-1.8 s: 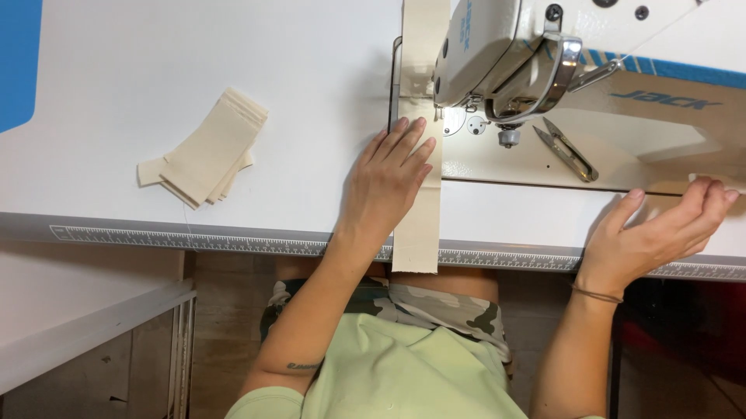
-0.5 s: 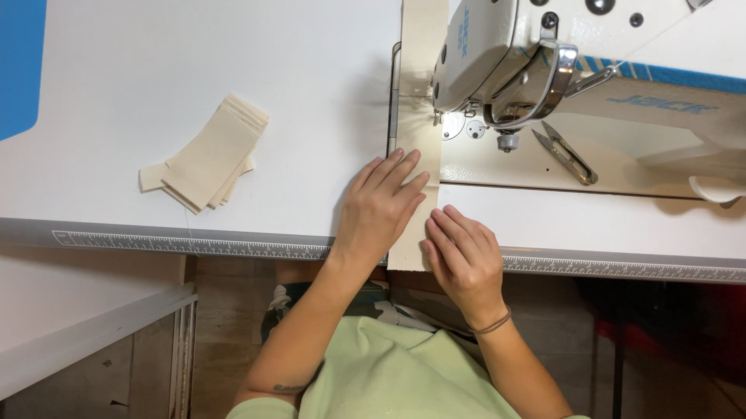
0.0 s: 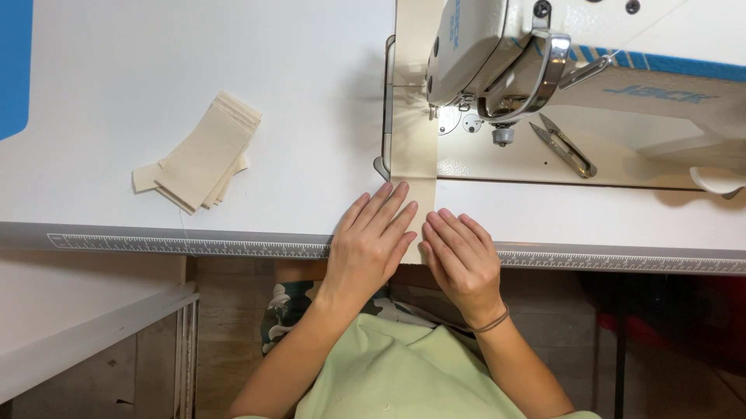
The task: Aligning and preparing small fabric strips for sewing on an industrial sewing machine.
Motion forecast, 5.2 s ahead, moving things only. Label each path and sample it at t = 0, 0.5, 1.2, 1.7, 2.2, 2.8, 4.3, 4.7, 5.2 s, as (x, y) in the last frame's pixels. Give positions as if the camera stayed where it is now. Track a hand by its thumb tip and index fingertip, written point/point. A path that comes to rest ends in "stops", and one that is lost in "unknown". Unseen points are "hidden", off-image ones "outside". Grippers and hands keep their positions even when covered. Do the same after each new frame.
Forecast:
cream fabric strip: (413, 177) (413, 164) (414, 143) (414, 125) (413, 111) (413, 95) (414, 51) (412, 33) (411, 33)
white sewing machine reverse lever: (717, 179) (717, 179) (717, 179) (717, 179) (717, 179) (717, 179) (717, 179) (714, 178) (687, 181)
left hand: (418, 232)/(417, 204) (416, 224)/(415, 197) (415, 216)/(416, 193) (413, 202)/(413, 179) (415, 193)/(408, 165) (421, 181)/(406, 148) (429, 162)/(419, 122) (428, 147)/(417, 109) (429, 147)/(419, 111)
right hand: (422, 238)/(422, 225) (422, 236)/(421, 223) (418, 234)/(422, 212) (412, 230)/(421, 197) (413, 219)/(421, 184) (413, 206)/(423, 166) (657, 176)/(698, 164) (663, 185)/(705, 176) (676, 186)/(666, 182)

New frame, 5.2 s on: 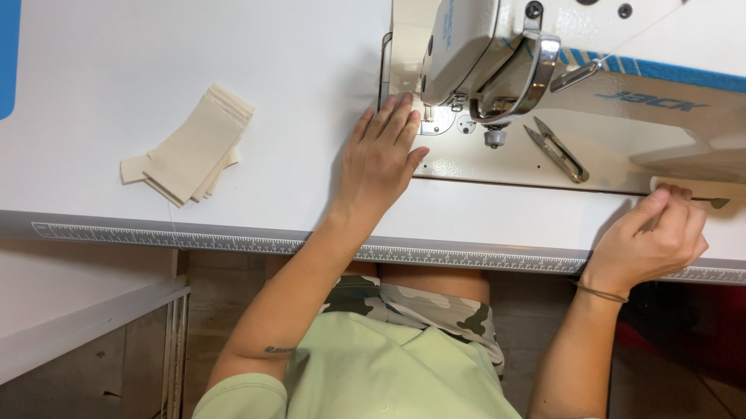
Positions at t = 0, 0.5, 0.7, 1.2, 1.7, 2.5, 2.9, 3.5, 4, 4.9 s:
cream fabric strip: (411, 30) (414, 25) (414, 14) stops
cream fabric strip: (197, 145) (197, 145) (197, 145) (193, 143) (342, 236) (389, 237) (420, 222) (402, 204) (404, 199) (406, 197)
white sewing machine reverse lever: (681, 189) (708, 186) (707, 192) stops
left hand: (426, 146)/(417, 109) (420, 145)/(404, 97) (313, 114)/(289, 76) (212, 125)/(197, 112) (332, 190)/(318, 160) (351, 237)/(342, 164) (383, 197)/(375, 154) (417, 171)/(424, 142) (423, 172)/(423, 139) (425, 168)/(424, 132)
right hand: (670, 193)/(660, 189) (648, 195)/(720, 187) (655, 203)/(719, 193) (655, 203)/(702, 195) (425, 289)/(438, 249) (428, 254)/(440, 256) (438, 199)/(455, 189) (416, 182)/(423, 152) (415, 182)/(424, 148) (407, 187)/(426, 146)

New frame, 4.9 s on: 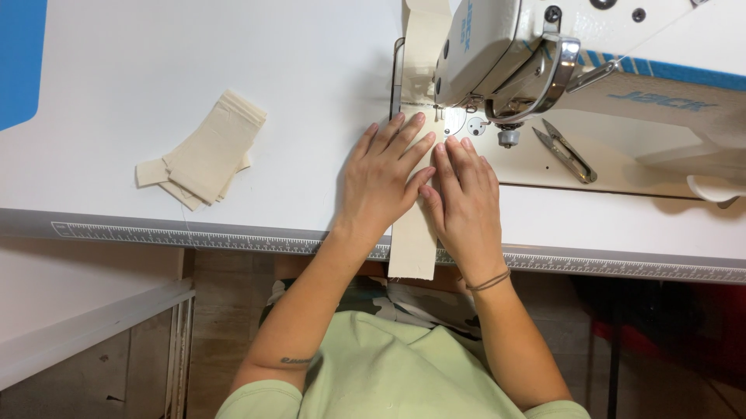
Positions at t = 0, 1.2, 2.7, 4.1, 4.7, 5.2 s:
white sewing machine reverse lever: (713, 187) (713, 187) (713, 187) (684, 188) (714, 186) (714, 189)
left hand: (435, 167)/(434, 133) (436, 154)/(433, 117) (436, 155)/(434, 122) (428, 154)/(432, 125) (425, 155)/(431, 127) (429, 164)/(436, 142)
right hand: (418, 186)/(437, 145) (418, 185)/(437, 145) (415, 189)/(438, 148) (636, 196)/(659, 185) (630, 193)/(686, 180) (427, 240)/(428, 215)

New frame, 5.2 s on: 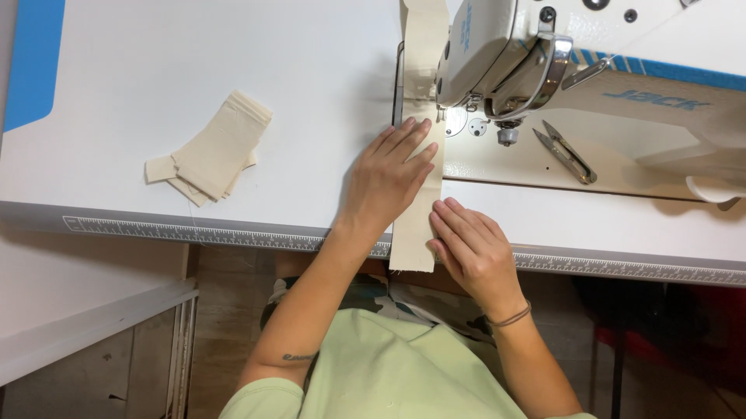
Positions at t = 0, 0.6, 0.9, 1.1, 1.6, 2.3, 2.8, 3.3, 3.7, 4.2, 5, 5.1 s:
cream fabric strip: (420, 185) (418, 176) (418, 167) (418, 161) (419, 145) (419, 125) (419, 109) (420, 94) (420, 83) (421, 67) (425, 51) (422, 45)
left hand: (430, 164)/(437, 143) (429, 205)/(426, 174) (427, 199)/(424, 166) (424, 193)/(422, 159) (425, 181)/(421, 145) (428, 165)/(422, 129) (427, 165)/(425, 133) (424, 156)/(425, 126) (422, 158)/(432, 139) (427, 155)/(428, 130) (434, 156)/(427, 119) (433, 154)/(427, 117)
right hand: (428, 238)/(428, 214) (427, 229)/(426, 205) (426, 223)/(426, 197) (424, 218)/(424, 191) (426, 207)/(427, 178) (431, 188)/(432, 159) (435, 183)/(433, 154) (428, 188)/(431, 159) (423, 186)/(432, 147) (416, 194)/(431, 145) (623, 183)/(639, 167) (668, 190)/(704, 178)

